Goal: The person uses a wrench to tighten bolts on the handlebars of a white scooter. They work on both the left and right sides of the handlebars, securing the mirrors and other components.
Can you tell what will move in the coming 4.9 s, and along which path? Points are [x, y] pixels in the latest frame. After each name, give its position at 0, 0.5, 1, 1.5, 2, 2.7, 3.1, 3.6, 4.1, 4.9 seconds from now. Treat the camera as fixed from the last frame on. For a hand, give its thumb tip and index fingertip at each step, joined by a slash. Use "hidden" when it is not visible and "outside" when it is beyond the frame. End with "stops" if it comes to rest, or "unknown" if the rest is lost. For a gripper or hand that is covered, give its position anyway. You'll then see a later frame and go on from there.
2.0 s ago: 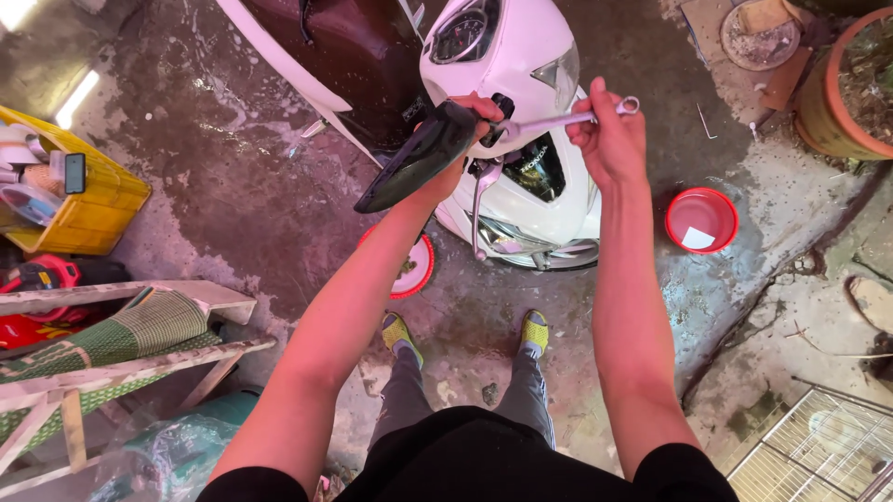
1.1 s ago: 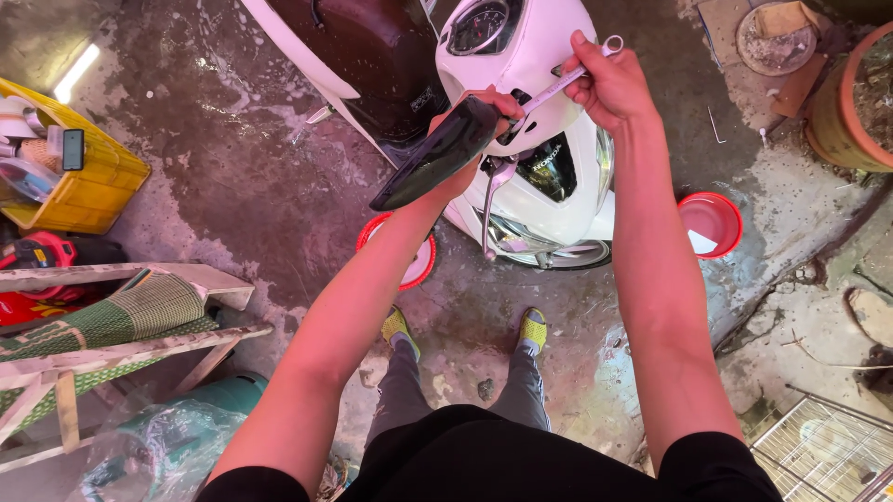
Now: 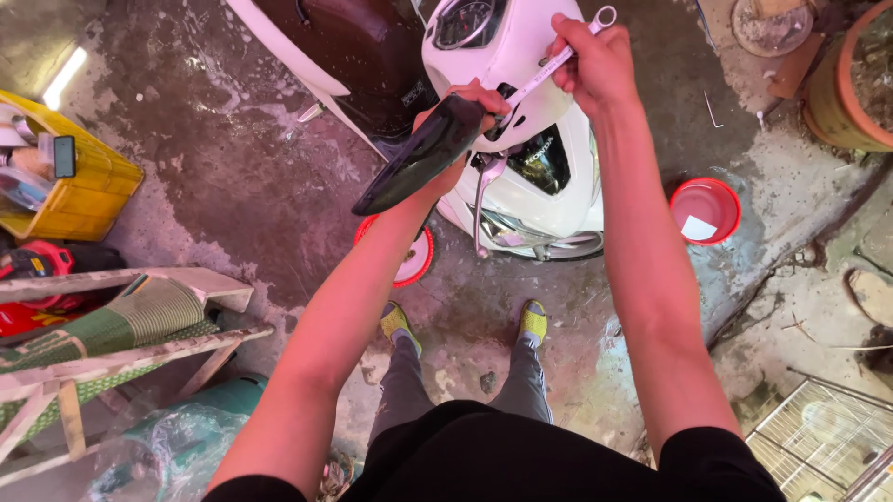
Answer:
silver combination wrench: [557, 63] [557, 53] [553, 76] [553, 63] [560, 76] [562, 72] [568, 85] [571, 87] [555, 74] [570, 89]
left hand: [493, 120]/[494, 113] [481, 109]/[498, 111] [493, 120]/[496, 113] [492, 121]/[494, 114] [495, 121]/[496, 109] [505, 131]/[487, 83] stops
right hand: [556, 23]/[557, 57] [561, 1]/[558, 38] [558, 29]/[558, 62] [553, 15]/[551, 55] [568, 24]/[562, 62] [572, 21]/[564, 58] [584, 37]/[571, 69] [585, 38]/[572, 72] [555, 17]/[552, 60] [589, 41]/[570, 76]

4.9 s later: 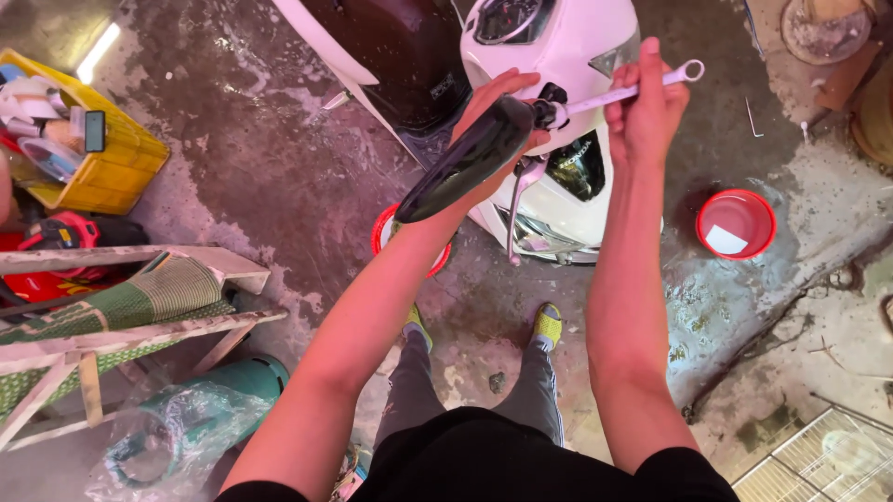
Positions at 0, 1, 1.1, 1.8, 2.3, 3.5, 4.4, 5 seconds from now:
silver combination wrench: [622, 93] [610, 157] [602, 159] [627, 150] [652, 138] [631, 132] [692, 119] outside
black scooter mirror: [467, 159] [461, 164] [456, 163] [504, 170] [526, 178] [509, 169] [534, 157] [527, 157]
left hand: [550, 138]/[539, 83] [546, 143]/[543, 105] [547, 147]/[543, 102] [537, 130]/[551, 106] [610, 162]/[580, 130] [598, 102]/[596, 90] [620, 74]/[607, 68] [605, 52]/[599, 68]
right hand: [649, 43]/[623, 79] [648, 128]/[615, 146] [642, 136]/[608, 155] [651, 114]/[626, 141] [699, 85]/[661, 123] [721, 98]/[697, 142] [722, 117]/[713, 148] outside

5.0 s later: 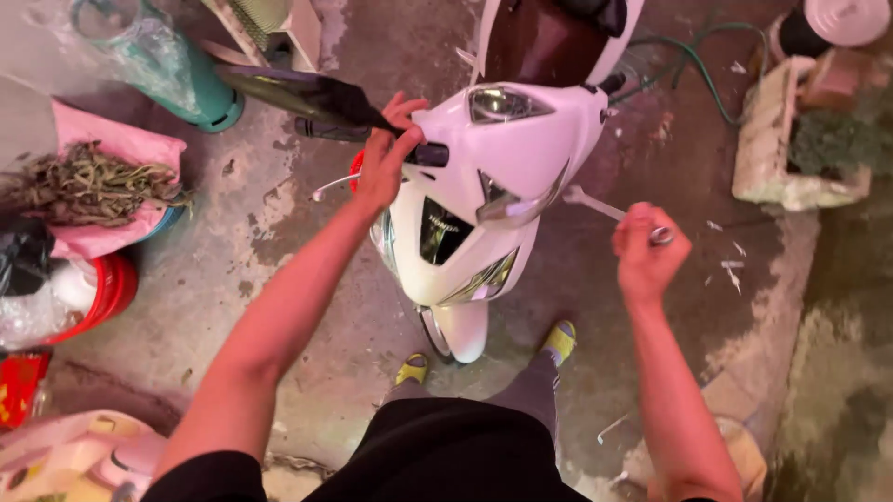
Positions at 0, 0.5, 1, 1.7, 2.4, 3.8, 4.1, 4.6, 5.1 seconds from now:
silver combination wrench: [618, 213] [786, 2] outside outside hidden hidden [700, 51] [654, 81] [709, 25]
black scooter mirror: [304, 98] [331, 89] [369, 92] hidden hidden hidden hidden hidden hidden
black scooter mirror: [593, 8] [593, 8] outside outside [677, 70] [689, 66] [734, 84] [614, 151] [631, 1]
left hand: [421, 138]/[419, 147] [431, 135]/[415, 109] [449, 118]/[418, 101] [662, 43]/[646, 49] [646, 87]/[642, 70] [674, 72]/[668, 62] [690, 71]/[681, 59] [635, 92]/[619, 102] [660, 76]/[650, 76]
right hand: [638, 209]/[623, 224] outside/[760, 16] [576, 4]/outside outside [716, 76]/[683, 67] [715, 67]/[686, 65] [710, 75]/[696, 71] [655, 98]/[648, 88] [647, 61]/[653, 46]

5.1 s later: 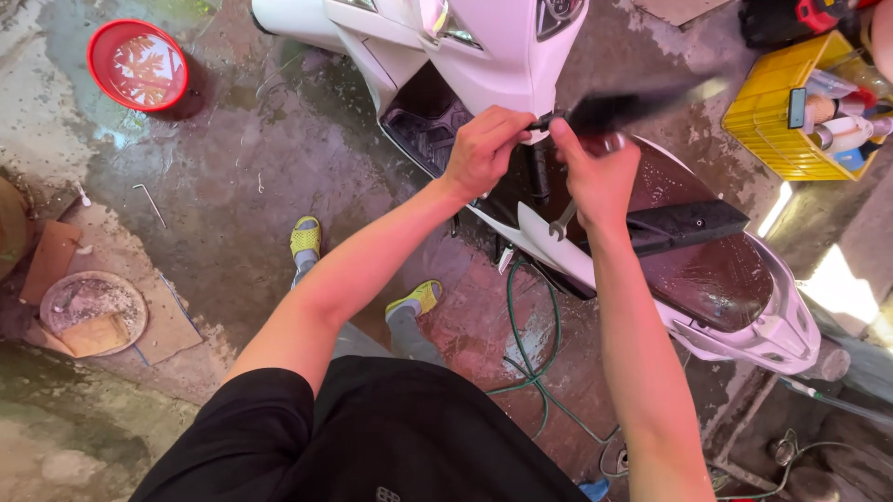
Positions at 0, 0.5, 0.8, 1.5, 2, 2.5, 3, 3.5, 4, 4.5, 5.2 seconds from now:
silver combination wrench: [575, 206] [630, 140] [509, 182] [588, 203] [533, 196] [536, 195] [583, 207] [519, 136] [530, 138] [571, 154] [521, 153]
black scooter mirror: [635, 106] [632, 59] [437, 169] [537, 238] [530, 243] [514, 247] [436, 212] [525, 47] [600, 83] [475, 221] [453, 165]
left hand: [533, 133]/[537, 121] [537, 151]/[535, 140] [531, 147]/[526, 138] [536, 143]/[535, 140] [506, 119]/[537, 141] [508, 165]/[539, 178] [442, 231]/[444, 210] [516, 40]/outside [545, 76]/[571, 73] [504, 152]/[500, 170] [458, 151]/[472, 149]
right hand: [557, 115]/[572, 133] [578, 115]/[636, 95] [493, 173]/[458, 139] [549, 200]/[542, 175] [511, 204]/[531, 193] [497, 200]/[519, 208] [522, 180]/[512, 135] [516, 122]/[516, 149] [520, 115]/[517, 127] [523, 156]/[506, 131] [505, 133]/[500, 127]

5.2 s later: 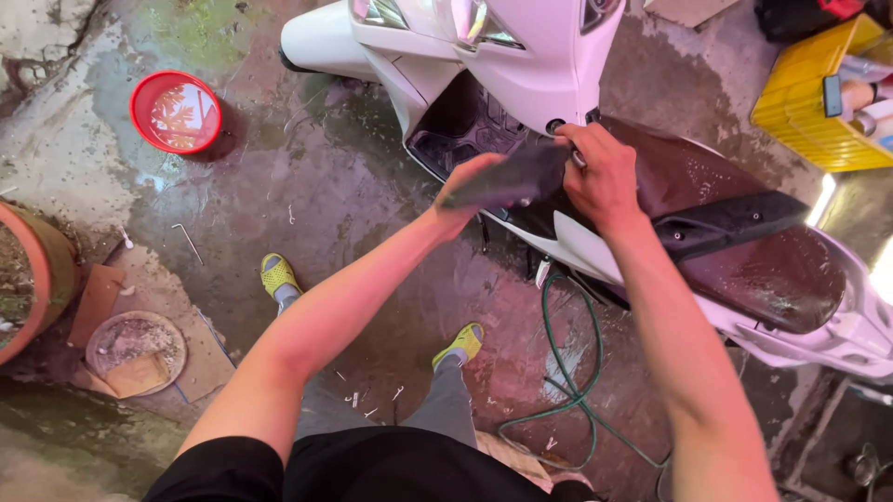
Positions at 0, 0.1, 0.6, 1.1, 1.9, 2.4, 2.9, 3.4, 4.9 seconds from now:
silver combination wrench: [578, 159] [573, 159] [588, 163] [609, 187] [673, 142] [598, 143] [555, 210] [586, 149] [766, 145]
black scooter mirror: [505, 179] [503, 101] [656, 65] [720, 88] [721, 140] [620, 247] [512, 190] [593, 243] [714, 80]
left hand: [510, 163]/[523, 161] [517, 165]/[525, 149] [561, 137]/[564, 133] [563, 138]/[569, 131] [568, 144]/[573, 137] [573, 143]/[577, 135] [571, 153]/[583, 136] [543, 138]/[551, 124] [564, 132]/[581, 138]
right hand: [560, 140]/[554, 135] [559, 138]/[556, 138] [571, 128]/[564, 162] [588, 166]/[604, 151] [593, 147]/[605, 157] [580, 144]/[588, 165] [585, 141]/[586, 158] [565, 148]/[579, 179] [683, 123]/[644, 106]

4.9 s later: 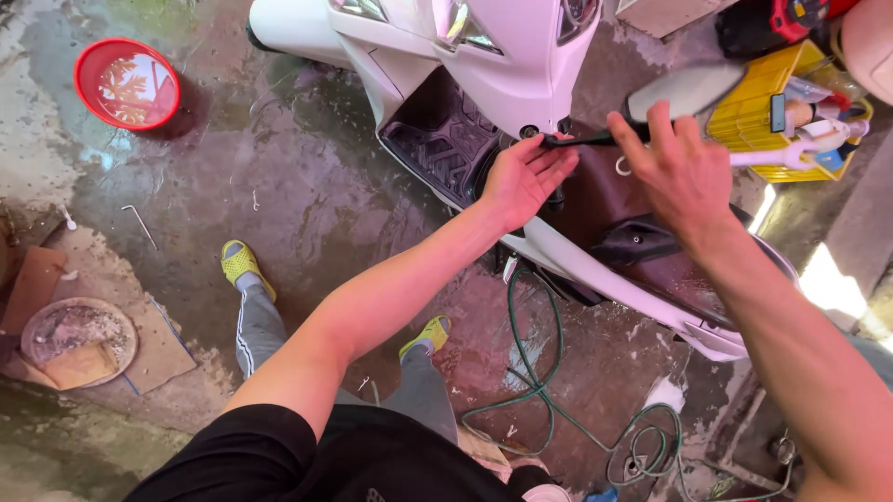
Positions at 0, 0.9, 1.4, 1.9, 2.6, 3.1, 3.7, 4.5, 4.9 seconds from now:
silver combination wrench: [723, 160] [599, 215] [567, 223] [607, 204] [568, 219] [567, 190] [564, 173] [552, 158] [581, 153]
black scooter mirror: [681, 95] [641, 236] [539, 256] [534, 222] [531, 240] [535, 252] [555, 247] [488, 197] [626, 67]
left hand: [540, 133]/[556, 140] [557, 152]/[568, 143] [542, 156]/[560, 141] [563, 177]/[566, 198] [587, 127]/[602, 155] [539, 225]/[545, 204] [565, 241]/[564, 216] [452, 149]/[508, 183] [464, 138]/[491, 149]
right hand: [652, 134]/[617, 115] [586, 234]/[606, 202] [530, 242]/[554, 230] [575, 206]/[575, 198] [560, 195]/[558, 218] [552, 173]/[552, 205] [550, 168]/[567, 193] [545, 156]/[551, 147] [555, 138]/[555, 153]

